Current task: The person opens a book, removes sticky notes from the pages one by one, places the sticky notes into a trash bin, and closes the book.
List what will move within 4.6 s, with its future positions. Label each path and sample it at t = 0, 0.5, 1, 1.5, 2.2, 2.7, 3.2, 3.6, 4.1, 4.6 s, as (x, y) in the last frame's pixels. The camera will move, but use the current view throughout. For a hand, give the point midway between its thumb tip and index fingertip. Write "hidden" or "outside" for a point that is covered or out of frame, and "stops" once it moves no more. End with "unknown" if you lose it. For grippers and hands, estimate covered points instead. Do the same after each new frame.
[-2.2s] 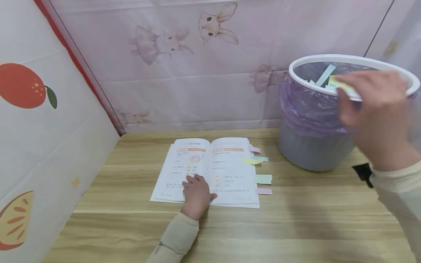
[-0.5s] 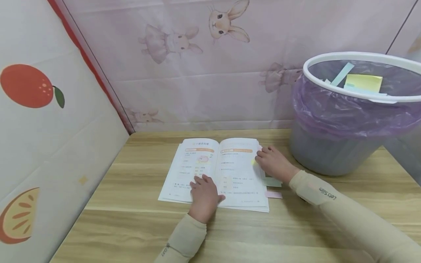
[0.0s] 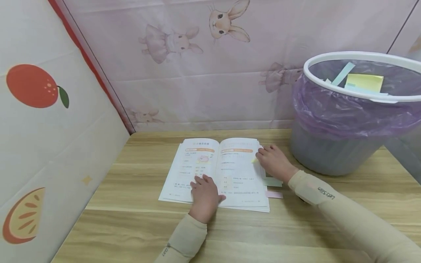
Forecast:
yellow sticky strip: (256, 161) (260, 155) (302, 106) hidden hidden hidden hidden hidden hidden hidden
right hand: (259, 159) (262, 155) (311, 103) (379, 71) (275, 158) (260, 174) (257, 176) (253, 179) stops

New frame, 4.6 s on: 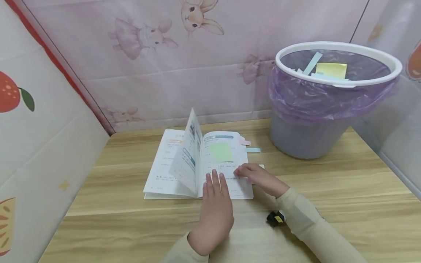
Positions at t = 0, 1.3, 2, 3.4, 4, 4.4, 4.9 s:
light green square sticky note: (222, 152) (222, 152) (217, 153) (230, 139) (253, 100) (322, 56) hidden
left hand: (221, 191) (207, 183) (207, 185) unknown
right hand: (233, 171) (234, 184) (221, 155) (238, 143) (261, 106) (340, 60) (337, 65)

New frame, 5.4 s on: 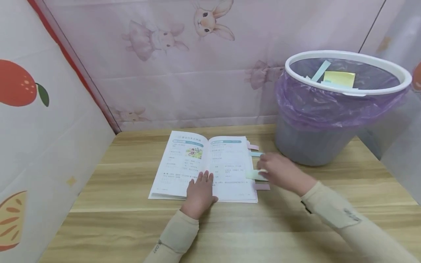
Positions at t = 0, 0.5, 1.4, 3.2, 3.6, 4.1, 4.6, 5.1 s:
right hand: (258, 170) (248, 176) (257, 168) (301, 115) (250, 157) (244, 147) (246, 143) (238, 168)

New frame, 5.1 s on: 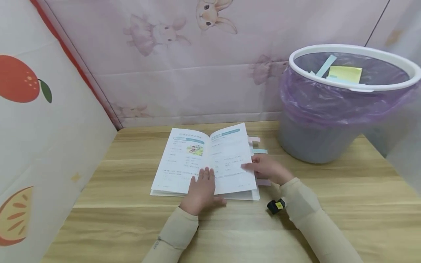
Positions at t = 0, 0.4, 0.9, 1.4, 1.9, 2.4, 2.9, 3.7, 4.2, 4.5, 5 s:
grey-green square sticky note: hidden hidden (236, 173) (236, 173) (236, 173) (233, 171) (236, 167) (250, 155) (275, 121) (347, 53) hidden
left hand: (217, 185) (212, 175) (174, 160) (198, 179) (210, 183) stops
right hand: (240, 166) (237, 170) (233, 190) (235, 199) (232, 180) (234, 170) (242, 167) (256, 155) (284, 121) (360, 57) (371, 54)

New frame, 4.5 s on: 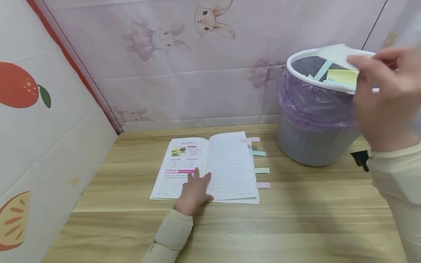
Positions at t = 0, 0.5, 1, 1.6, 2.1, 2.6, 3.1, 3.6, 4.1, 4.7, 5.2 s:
pink sticky strip: (250, 140) (250, 140) (250, 140) (242, 142) (242, 142) (242, 139) (257, 111) (349, 62) hidden hidden hidden
right hand: (355, 60) (367, 57) (267, 117) (240, 143) (242, 141) (244, 137) (262, 112) (360, 60) (288, 114) (245, 147) (246, 148)

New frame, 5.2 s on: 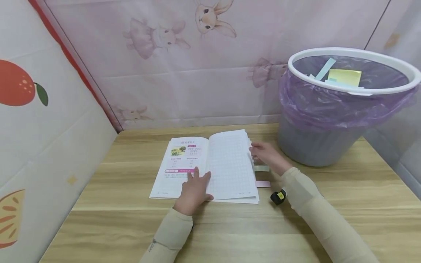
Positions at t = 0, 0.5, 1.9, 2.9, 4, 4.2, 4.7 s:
light green square sticky note: hidden hidden (227, 167) (227, 167) (229, 163) (234, 162) (242, 157)
right hand: (247, 147) (249, 169) (233, 197) (230, 178) (233, 166) (239, 164) (250, 161)

